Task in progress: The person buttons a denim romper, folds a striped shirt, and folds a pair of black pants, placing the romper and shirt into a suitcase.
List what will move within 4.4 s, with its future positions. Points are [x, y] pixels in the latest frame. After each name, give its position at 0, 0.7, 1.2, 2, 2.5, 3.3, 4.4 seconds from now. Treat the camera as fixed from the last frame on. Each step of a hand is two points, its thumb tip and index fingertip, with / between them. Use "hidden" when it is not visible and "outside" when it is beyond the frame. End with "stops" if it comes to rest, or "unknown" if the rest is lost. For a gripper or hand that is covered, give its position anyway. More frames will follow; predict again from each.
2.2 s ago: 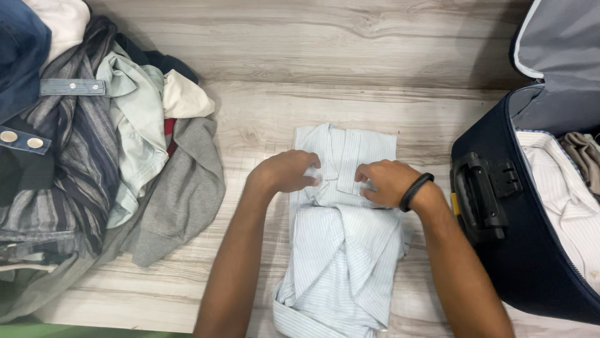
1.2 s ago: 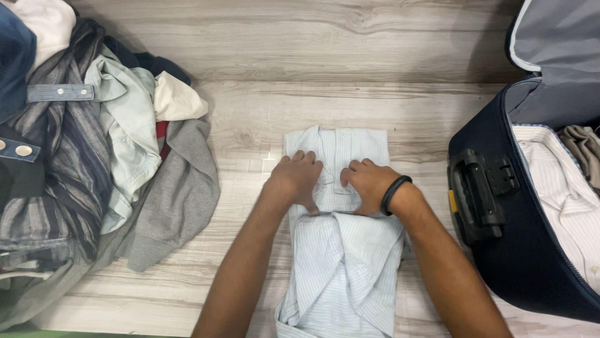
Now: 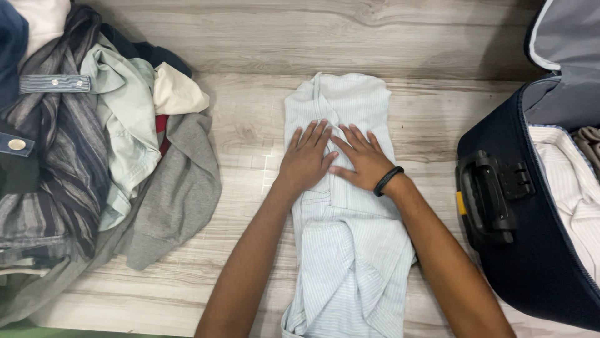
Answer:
light blue striped shirt: [343, 208] [329, 197] [333, 190] [331, 197] [333, 200] [340, 204] [343, 208]
left hand: [336, 155]/[327, 128] [334, 139]/[332, 119] [342, 126]/[326, 96] [316, 174]/[314, 153] [317, 184]/[310, 168] [328, 210]/[315, 200] [309, 255]/[324, 212]
right hand: [330, 177]/[333, 138] [341, 155]/[337, 150] [329, 207]/[328, 192] [331, 180]/[334, 159] [350, 167]/[353, 163] [438, 224]/[468, 191] [406, 230]/[387, 205]

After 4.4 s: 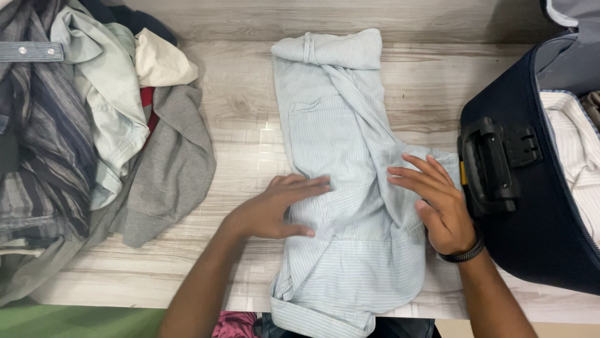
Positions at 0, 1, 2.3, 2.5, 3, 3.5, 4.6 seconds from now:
light blue striped shirt: [345, 183] [347, 179] [351, 177] [350, 179] [339, 165] [333, 173] [329, 179]
left hand: [310, 231]/[325, 187] [315, 203]/[317, 190] [323, 204]/[316, 193] [329, 209]/[316, 169] [275, 151]/[280, 151] [216, 156]/[219, 137] [304, 173]/[293, 170]
right hand: [411, 205]/[391, 179] [373, 187]/[371, 162] [375, 169]/[365, 155] [347, 158]/[340, 147] [304, 199]/[286, 178] [362, 159]/[368, 137] [353, 181]/[357, 155]

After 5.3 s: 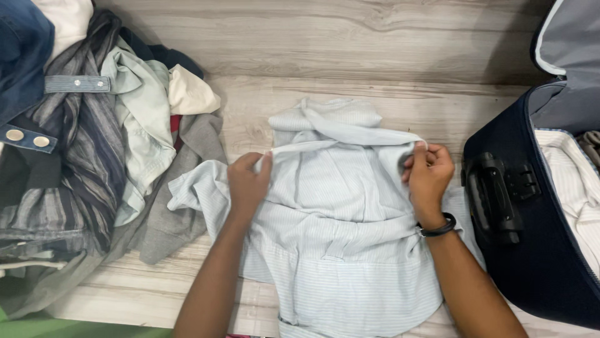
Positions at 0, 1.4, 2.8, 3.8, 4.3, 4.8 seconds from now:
light blue striped shirt: [337, 211] [327, 216] [331, 204] [333, 205] [337, 203] [329, 185]
left hand: [269, 157]/[265, 161] [267, 134]/[263, 134] [249, 145]/[230, 130] [287, 148]/[285, 131] [306, 161]/[300, 146] [300, 182]/[300, 160]
right hand: [414, 145]/[414, 151] [369, 134]/[378, 135] [377, 144]/[386, 127] [368, 154]/[375, 132] [369, 163]/[372, 143] [360, 179]/[364, 148]

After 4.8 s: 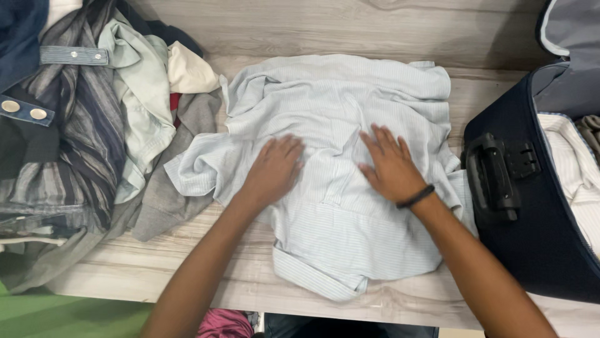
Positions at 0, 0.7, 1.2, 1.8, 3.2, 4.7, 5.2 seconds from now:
light blue striped shirt: [330, 171] [336, 153] [336, 155] [337, 151] [382, 132] [334, 185] [334, 180]
left hand: [300, 167]/[301, 145] [312, 207]/[310, 173] [334, 245]/[339, 205] [310, 226]/[319, 205] outside [332, 115]/[335, 106] [333, 114]/[335, 110]
right hand: [361, 166]/[367, 134] [358, 199]/[358, 166] [351, 265]/[343, 206] [364, 224]/[363, 209] outside [343, 110]/[343, 102] [339, 112]/[342, 107]

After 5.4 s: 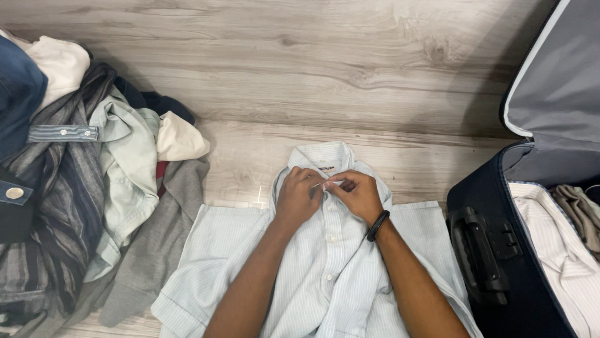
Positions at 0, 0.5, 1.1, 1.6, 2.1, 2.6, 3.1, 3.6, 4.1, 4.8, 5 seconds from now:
left hand: [322, 187]/[324, 182] [321, 185]/[319, 183] [317, 184]/[319, 184] [322, 186]/[322, 182] [330, 190]/[324, 186] [331, 204]/[320, 201] [322, 192]/[319, 196] [322, 194]/[320, 195] stops
right hand: [328, 187]/[330, 180] [325, 186]/[330, 185] [330, 187]/[325, 185] [329, 187]/[330, 184] [334, 182]/[336, 177] [340, 175]/[344, 168] [326, 196]/[326, 191] [327, 197]/[329, 195] stops

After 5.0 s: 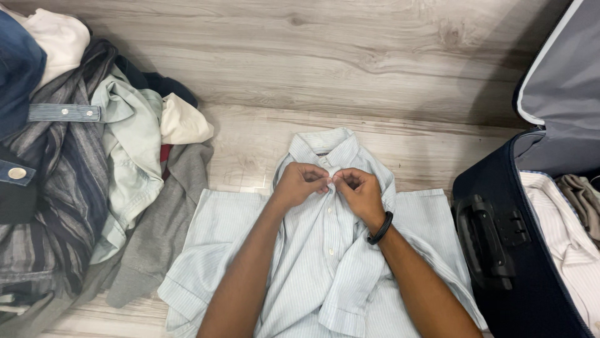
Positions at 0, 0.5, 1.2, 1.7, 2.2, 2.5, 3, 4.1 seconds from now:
light blue striped shirt: [324, 242] [328, 242] [327, 235] [327, 231] [326, 228] [328, 228] [329, 232] [329, 233]
left hand: [329, 181]/[329, 178] [327, 172]/[330, 163] [300, 196]/[298, 171] [318, 214]/[315, 207] [330, 208]/[328, 204] [331, 210]/[330, 205] [335, 212]/[332, 207] [328, 200]/[323, 195]
right hand: [336, 180]/[334, 178] [337, 183]/[336, 171] [373, 236]/[369, 213] [362, 241]/[363, 236] [339, 212]/[338, 204] [339, 213]/[341, 210] [342, 212]/[344, 210] [343, 319]/[334, 266]

